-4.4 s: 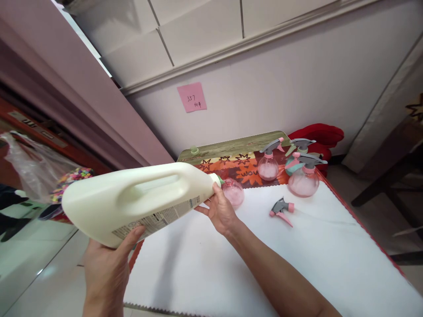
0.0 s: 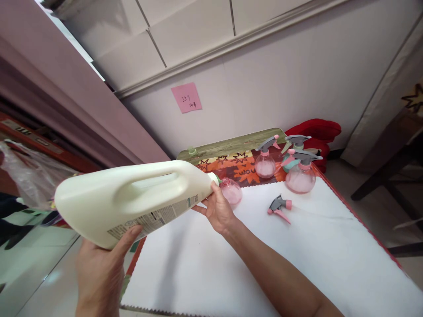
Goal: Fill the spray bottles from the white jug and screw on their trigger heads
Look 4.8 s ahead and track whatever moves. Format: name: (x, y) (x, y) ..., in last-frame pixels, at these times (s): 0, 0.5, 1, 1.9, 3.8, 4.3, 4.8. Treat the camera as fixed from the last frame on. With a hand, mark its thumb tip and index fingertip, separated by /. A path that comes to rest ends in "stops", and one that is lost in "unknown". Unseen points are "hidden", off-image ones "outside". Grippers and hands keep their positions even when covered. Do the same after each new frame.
white detergent jug: (131, 201) (131, 200) (131, 200) (132, 198) (136, 192) (135, 191) (138, 187)

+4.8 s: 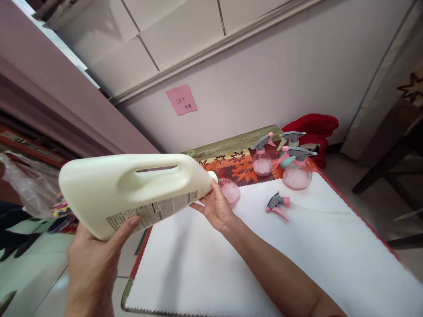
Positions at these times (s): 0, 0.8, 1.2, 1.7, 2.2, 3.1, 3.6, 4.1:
white detergent jug: (132, 192) (135, 187) (139, 184) (139, 181) (141, 177) (148, 166) (154, 161) (156, 160)
left hand: (140, 212)/(115, 202) (142, 209)/(117, 199) (143, 204)/(119, 193) (144, 202)/(119, 190) (147, 199)/(121, 186) (149, 193)/(126, 178) unknown

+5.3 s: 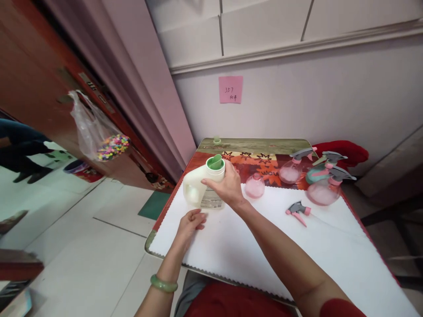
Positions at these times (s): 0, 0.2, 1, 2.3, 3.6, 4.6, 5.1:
white detergent jug: (206, 187) (199, 186) (179, 178) (184, 179) stops
round pink spray bottle: (254, 186) (254, 186) (254, 186) (254, 183) (244, 198) (234, 205) (232, 194)
grey and pink trigger head: (297, 210) (297, 210) (297, 210) (399, 210) (296, 175) (262, 154) (268, 161)
left hand: (205, 213)/(200, 210) (186, 203)/(172, 195) (174, 185)/(172, 187) (257, 183)/(250, 176) (247, 212)/(234, 184) (219, 184)/(253, 208) (242, 202)/(216, 179)
right hand: (203, 180)/(216, 161) (193, 181)/(204, 159) (314, 213)/(318, 208) (376, 200)/(365, 203) (273, 177)/(277, 177) (249, 160)/(237, 168) (246, 162)/(239, 164)

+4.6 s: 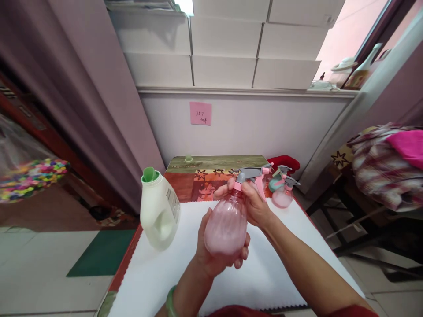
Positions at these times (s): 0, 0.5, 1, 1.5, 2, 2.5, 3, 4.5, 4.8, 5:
round pink spray bottle: (225, 227) (222, 216) (218, 217) (223, 222) (225, 221) (228, 225) (228, 231) (226, 214) (236, 217) (259, 197)
grey and pink trigger head: (250, 176) (254, 181) (237, 177) (243, 179) (241, 179) (246, 181) (244, 181) (231, 194) (244, 199) (267, 184)
left hand: (211, 208)/(246, 225) (235, 222)/(212, 204) (232, 226)/(205, 203) (235, 231)/(216, 206) (234, 231)/(217, 207) (233, 234)/(221, 209) (216, 227)/(229, 214) (240, 222)/(223, 205) (243, 231)/(226, 208) (235, 226)/(225, 214)
right hand: (242, 183)/(230, 190) (238, 184)/(230, 186) (240, 188)/(227, 185) (231, 193)/(232, 185) (239, 188)/(230, 186) (249, 188)/(232, 186) unknown

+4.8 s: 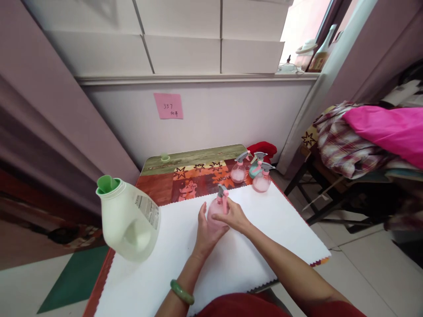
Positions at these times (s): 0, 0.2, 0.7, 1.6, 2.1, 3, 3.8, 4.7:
white detergent jug: (130, 220) (130, 220) (130, 220) (130, 220) (130, 220) (133, 224) (180, 203) (183, 203)
round pink spray bottle: (217, 212) (239, 188) (246, 186) (247, 190) (247, 190) (247, 190) (247, 190) (248, 186)
grey and pink trigger head: (222, 193) (244, 174) (254, 173) stops
left hand: (224, 225)/(206, 205) (216, 221)/(206, 211) (213, 225)/(209, 219) (208, 224)/(211, 227) (205, 219)/(200, 192) (142, 242)/(128, 242) (209, 195)/(204, 190) (189, 223)/(144, 221)
right hand: (214, 215)/(217, 202) (232, 189)/(240, 183) (241, 193)/(256, 183) (240, 216)/(239, 221) (223, 212)/(221, 186) (233, 228)/(239, 237) (234, 228)/(239, 236) (239, 192)/(257, 181)

